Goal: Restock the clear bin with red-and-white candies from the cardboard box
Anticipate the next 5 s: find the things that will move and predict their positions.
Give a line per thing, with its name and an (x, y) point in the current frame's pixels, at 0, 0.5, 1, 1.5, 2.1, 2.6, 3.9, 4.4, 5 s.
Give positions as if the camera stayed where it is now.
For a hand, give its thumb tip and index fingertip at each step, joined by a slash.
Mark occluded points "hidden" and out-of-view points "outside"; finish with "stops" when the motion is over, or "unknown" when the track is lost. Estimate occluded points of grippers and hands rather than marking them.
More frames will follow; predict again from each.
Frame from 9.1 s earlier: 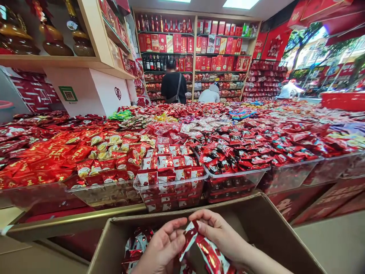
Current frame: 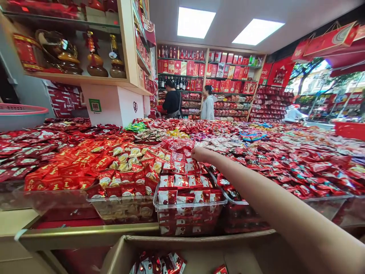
red-and-white candy packet: hidden hidden hidden outside (205, 272) outside (200, 162) (205, 163) (205, 163)

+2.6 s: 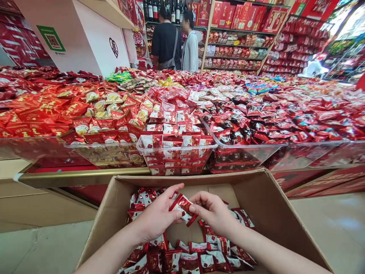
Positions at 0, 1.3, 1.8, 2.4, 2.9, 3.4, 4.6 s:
red-and-white candy packet: (184, 209) (189, 113) (195, 115) stops
red-and-white candy packet: hidden hidden hidden hidden hidden (209, 227) (193, 215)
right hand: (190, 207)/(188, 207) (191, 111)/(195, 111) (194, 133)/(189, 136) (214, 205)/(207, 195) (219, 206)/(216, 206) (213, 235)/(212, 229) (201, 215)/(204, 219)

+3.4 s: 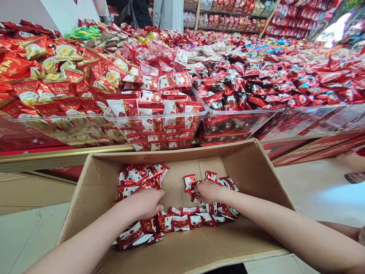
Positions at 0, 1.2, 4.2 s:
red-and-white candy packet: (197, 195) (178, 187) hidden
left hand: (161, 207)/(166, 197) (176, 180)/(179, 184) unknown
right hand: (200, 201)/(199, 196) (186, 186)/(189, 189) (192, 178)/(192, 180)

